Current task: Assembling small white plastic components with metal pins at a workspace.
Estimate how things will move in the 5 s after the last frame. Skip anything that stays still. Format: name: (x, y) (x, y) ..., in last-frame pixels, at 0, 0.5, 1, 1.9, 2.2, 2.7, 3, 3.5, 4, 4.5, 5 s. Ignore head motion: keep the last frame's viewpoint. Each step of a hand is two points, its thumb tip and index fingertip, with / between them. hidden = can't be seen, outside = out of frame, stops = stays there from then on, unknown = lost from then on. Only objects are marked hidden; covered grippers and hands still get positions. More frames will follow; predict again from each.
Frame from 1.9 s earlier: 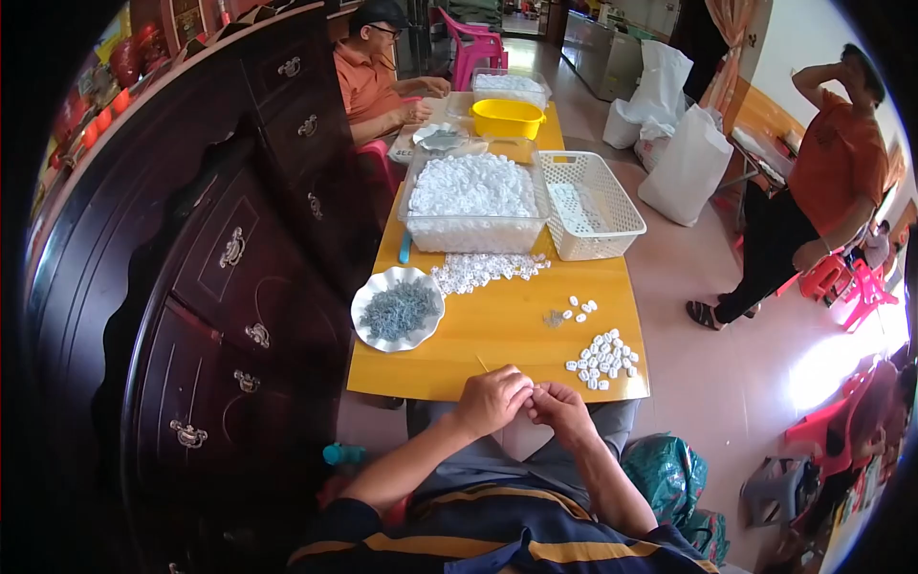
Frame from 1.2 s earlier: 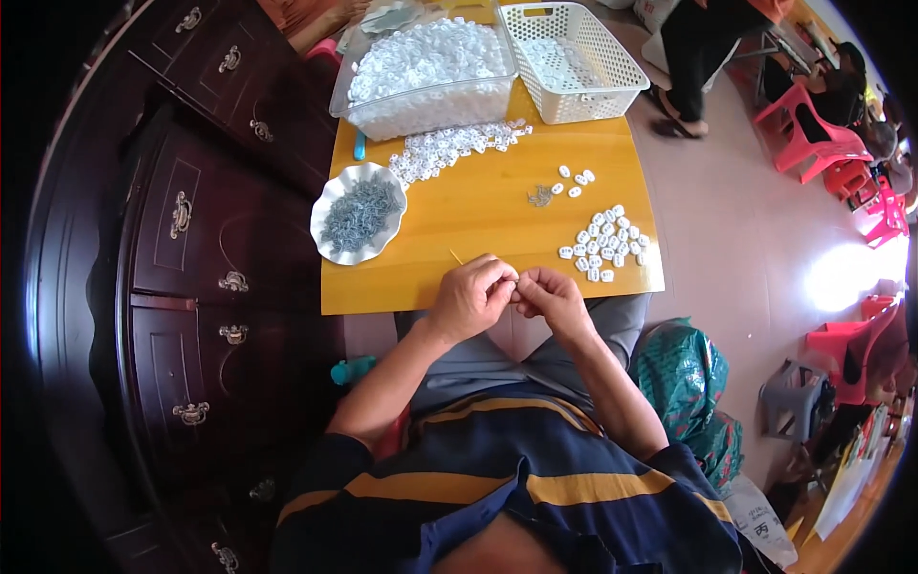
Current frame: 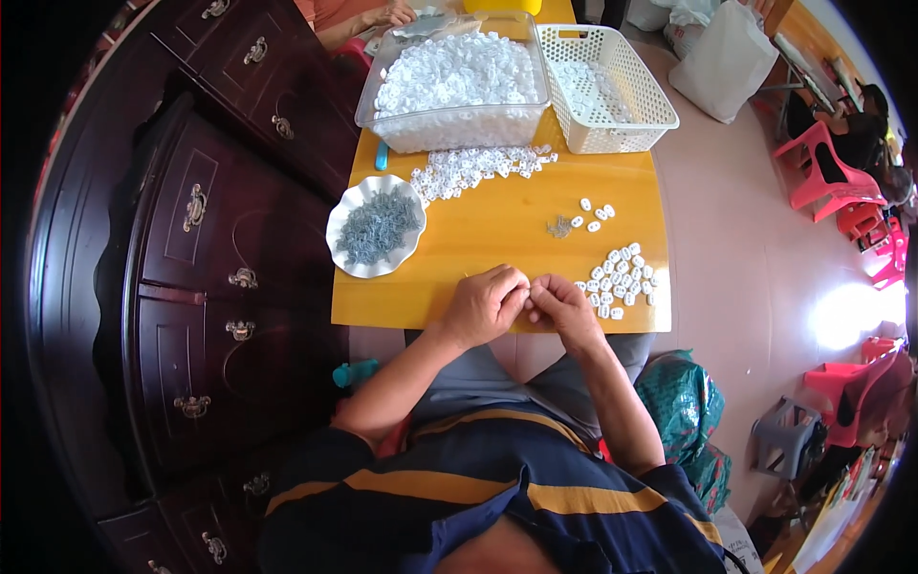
few thin metal pins: hidden hidden hidden (526, 280) (524, 282) (520, 282) (514, 280) (518, 290) (521, 301) (518, 306) (508, 300)
left hand: (523, 288)/(520, 288) (525, 288)/(522, 289) (531, 284)/(528, 288) (521, 281)/(521, 283) (519, 283)/(517, 285) (516, 280)/(514, 282) (509, 279)/(506, 283) (504, 284)/(502, 285) (515, 302)/(512, 305) (512, 304)/(510, 306) (500, 300)/(498, 303)
right hand: (535, 284)/(528, 294) (533, 289)/(534, 296) (541, 280)/(534, 291) (555, 251)/(560, 251) (578, 241)/(581, 242) (543, 194)/(546, 164) (525, 203)/(526, 174) (545, 283)/(543, 257) (529, 302)/(523, 308) (523, 308)/(523, 308) (518, 300)/(514, 303)

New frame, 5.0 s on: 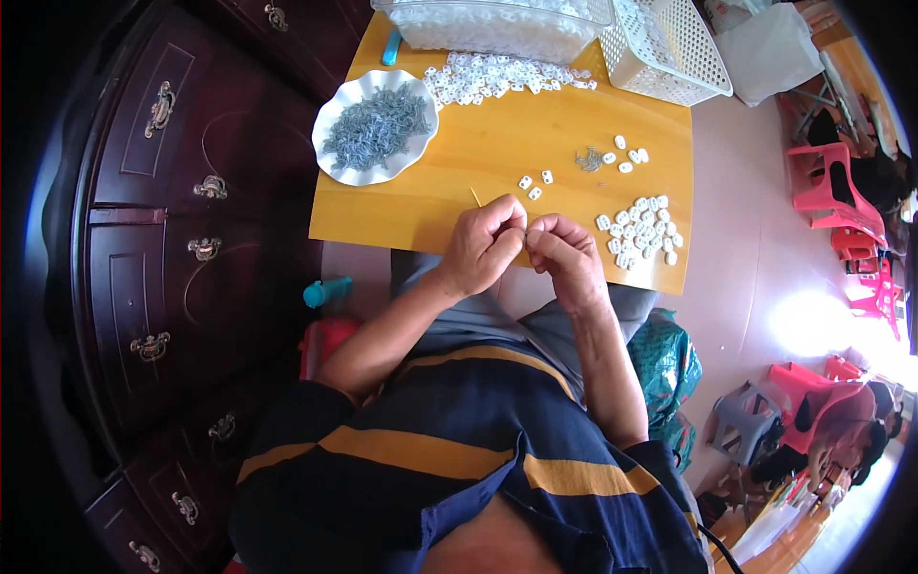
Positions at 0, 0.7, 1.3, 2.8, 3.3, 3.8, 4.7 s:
small white square plastic insert: (546, 177) (546, 177) (546, 177) hidden (566, 250) (566, 258) (565, 258)
few thin metal pins: (525, 231) (530, 225) hidden hidden (550, 240) (560, 258) (564, 258)
left hand: (516, 230)/(513, 233) (524, 223)/(525, 224) (511, 221)/(511, 225) (510, 226)/(507, 236) (546, 241)/(540, 245) (554, 256)/(550, 262) (560, 257)/(560, 267)
right hand: (536, 233)/(531, 235) (541, 223)/(532, 228) (528, 226)/(524, 227) (545, 184)/(556, 181) (570, 250)/(570, 243) (568, 261)/(565, 253) (568, 262)/(565, 254)

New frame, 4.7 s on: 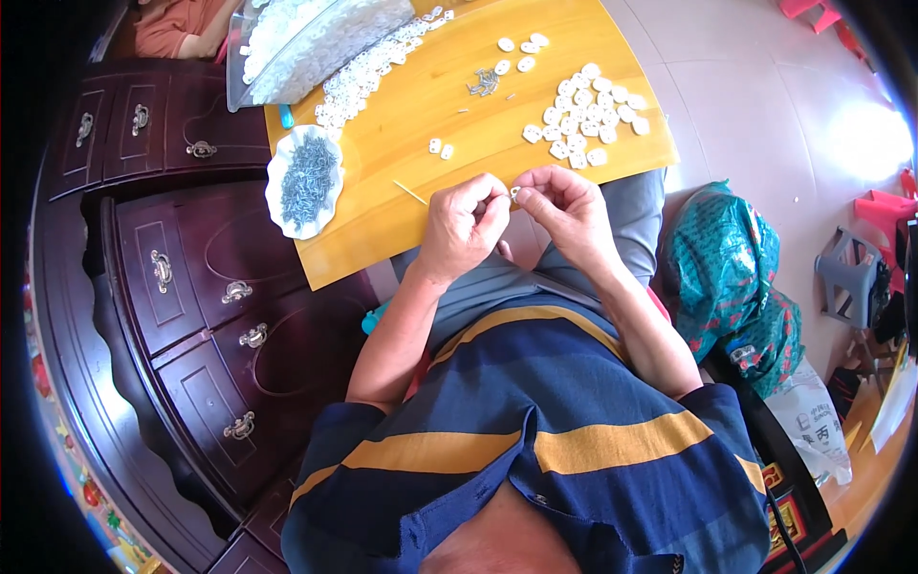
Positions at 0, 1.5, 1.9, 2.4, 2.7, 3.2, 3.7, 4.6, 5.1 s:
small white square plastic insert: (515, 192) (548, 170) (550, 168) (539, 176) (535, 180) (536, 178) (535, 183) (521, 192) (522, 192)
white oval plastic shell: (526, 63) hidden hidden (516, 171) (510, 171) (502, 174) (493, 176) (505, 182) (506, 183)
few thin metal pins: (511, 194) (541, 166) (543, 163) (534, 168) (530, 173) (531, 171) (530, 176) (517, 187) (517, 189)
left hand: (501, 196)/(507, 205) (519, 66)/(517, 60) (521, 66)/(514, 62) (515, 178)/(517, 164) (510, 179)/(511, 166) (491, 174)/(497, 163) (495, 177)/(497, 172) (506, 191)/(507, 168) (507, 191)/(510, 170)
right hand: (521, 194)/(517, 188) (552, 169)/(544, 161) (556, 167)/(548, 161) (546, 174)/(543, 171) (542, 178)/(539, 174) (544, 176)/(539, 171) (543, 179)/(537, 171) (527, 191)/(523, 186) (525, 192)/(522, 186)

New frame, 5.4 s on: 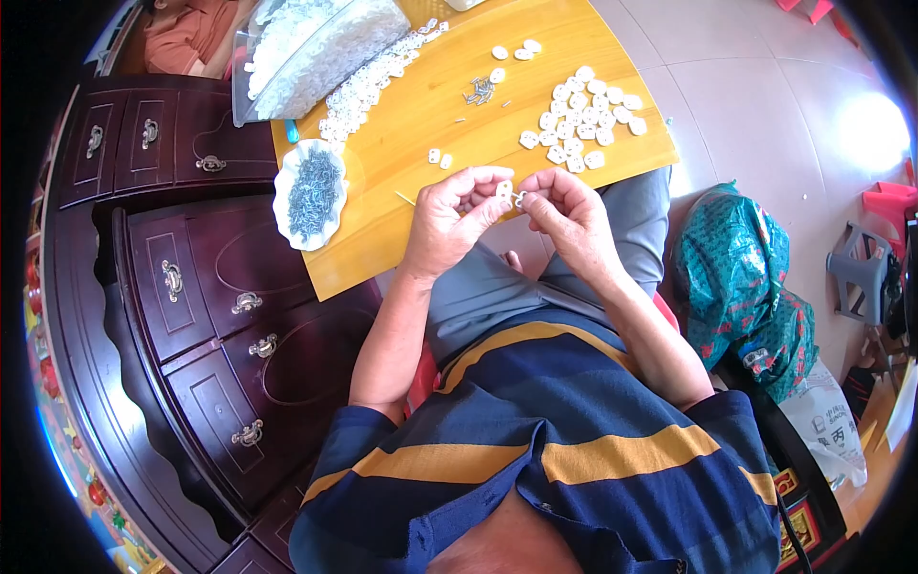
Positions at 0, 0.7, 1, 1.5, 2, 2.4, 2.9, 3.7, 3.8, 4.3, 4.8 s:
white oval plastic shell: (503, 189) (507, 192) (512, 197) (510, 197) (511, 197) (514, 203) (514, 201) (523, 193) (524, 192) (539, 169) (539, 169)
left hand: (505, 198)/(508, 177) (507, 202)/(510, 181) (512, 204)/(516, 183) (512, 207)/(517, 186) (522, 210)/(518, 175) (525, 217)/(520, 186) (523, 214)/(522, 186) (532, 201)/(532, 180) (528, 200)/(529, 178) (526, 170)/(523, 156) (464, 121)/(460, 124)
right hand: (525, 200)/(521, 194) (526, 199)/(523, 195) (525, 200)/(522, 194) (519, 204)/(515, 201) (524, 193)/(518, 199) (528, 190)/(514, 201) (530, 190)/(521, 213) (541, 185)/(526, 203) (539, 186)/(527, 201) (568, 172)/(563, 186) (538, 191)/(538, 200)

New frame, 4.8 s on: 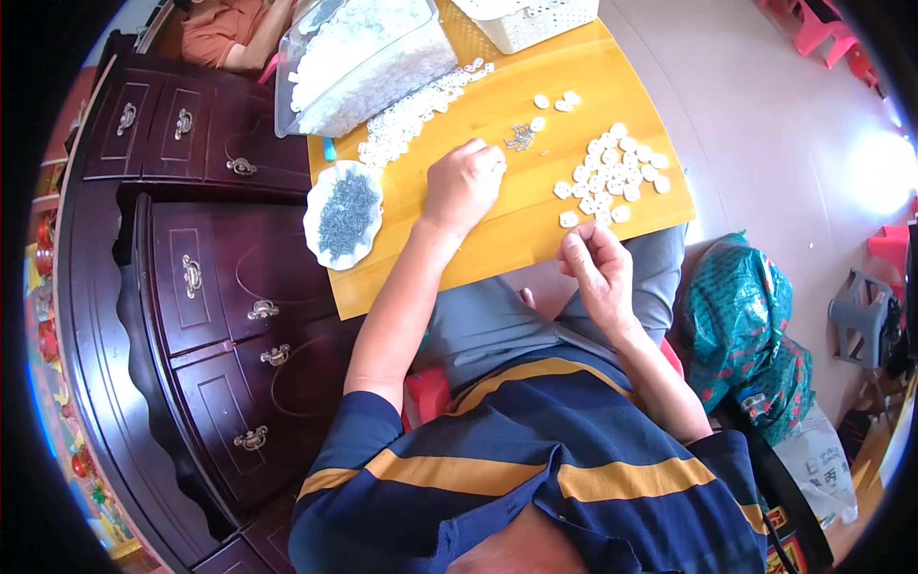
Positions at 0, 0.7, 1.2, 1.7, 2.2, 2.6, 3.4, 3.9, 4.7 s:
small white square plastic insert: (484, 200) (482, 199) hidden hidden hidden (530, 256) stops
left hand: (502, 163)/(498, 166) (440, 226)/(442, 224) (452, 239)/(455, 237) (488, 244)/(490, 231) (516, 259)/(520, 243) (519, 253)/(524, 235) (523, 255)/(526, 234) stops
right hand: (568, 239)/(566, 247) (484, 205)/(491, 193) (489, 214)/(502, 208) (519, 252)/(512, 252) (534, 255)/(526, 251) (539, 256)/(531, 252) (539, 254)/(532, 246) (537, 258)/(542, 251) (538, 257)/(545, 252)

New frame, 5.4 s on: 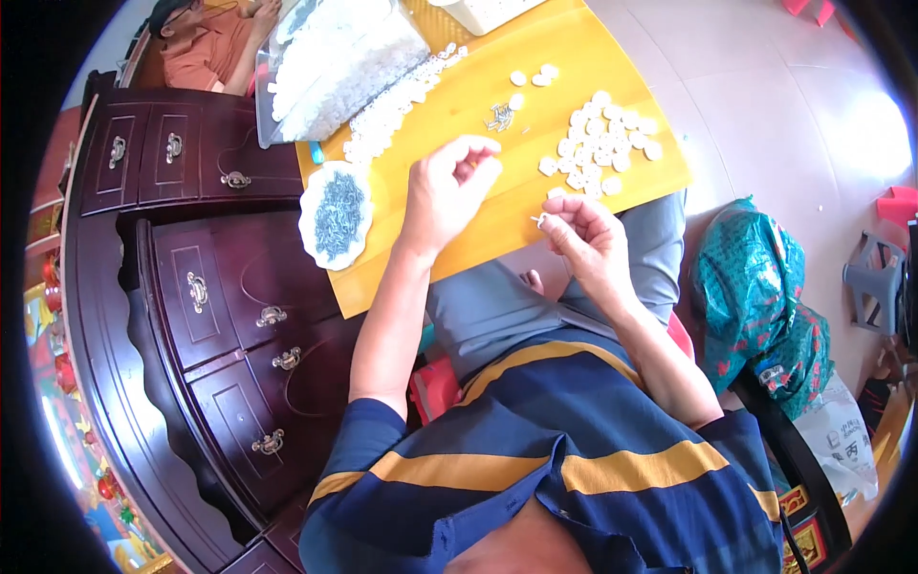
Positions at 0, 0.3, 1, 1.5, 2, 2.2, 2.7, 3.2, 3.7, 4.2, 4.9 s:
small white square plastic insert: (542, 220) (537, 225) (541, 221) (534, 227) (531, 230) (532, 230) (529, 233) (530, 233) (531, 232) (529, 242) (522, 241)
white oval plastic shell: (518, 79) (518, 79) (496, 109) (499, 214) (512, 229) (512, 228) (520, 233) (525, 231) (531, 229) (529, 239) (522, 238)
left hand: (493, 164)/(493, 155) (504, 82)/(507, 74) (490, 108)/(492, 108) (492, 210)/(496, 200) (506, 225)/(511, 218) (506, 225)/(512, 218) (514, 227)/(520, 217) (530, 237)/(523, 204) (538, 242)/(532, 213) (538, 252)/(532, 219) (526, 246)/(528, 222)
right hand: (544, 222)/(545, 211) (540, 228)/(537, 218) (546, 222)/(543, 212) (539, 229)/(534, 219) (535, 233)/(531, 225) (536, 232)/(531, 224) (532, 235)/(528, 227) (536, 226)/(531, 229) (548, 221)/(539, 227) (541, 223)/(531, 234) (535, 227)/(527, 240)

